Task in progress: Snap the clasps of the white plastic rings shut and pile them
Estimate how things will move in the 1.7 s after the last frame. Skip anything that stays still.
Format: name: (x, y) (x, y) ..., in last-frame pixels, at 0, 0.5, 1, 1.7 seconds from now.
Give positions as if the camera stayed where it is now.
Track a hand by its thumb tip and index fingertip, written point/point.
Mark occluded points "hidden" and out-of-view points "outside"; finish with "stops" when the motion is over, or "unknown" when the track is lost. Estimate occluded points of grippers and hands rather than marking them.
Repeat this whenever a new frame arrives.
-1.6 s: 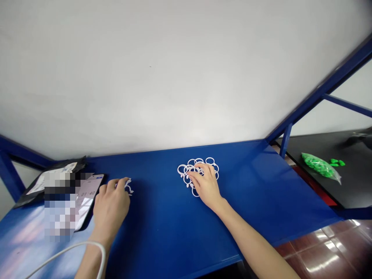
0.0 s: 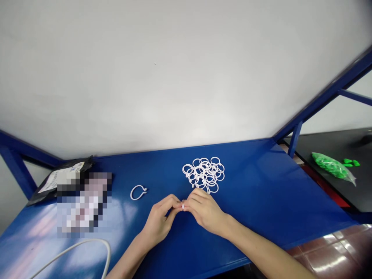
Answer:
white plastic ring with clasp: (184, 206) (200, 170) hidden hidden
white plastic ring with clasp: (138, 192) (140, 192) (168, 190) (183, 200)
left hand: (181, 205)/(181, 212) (147, 188)/(139, 185) (166, 195)/(170, 193) (181, 201)/(183, 202)
right hand: (184, 206)/(183, 211) (197, 173)/(193, 172) (195, 185)/(190, 181) (185, 199)/(184, 202)

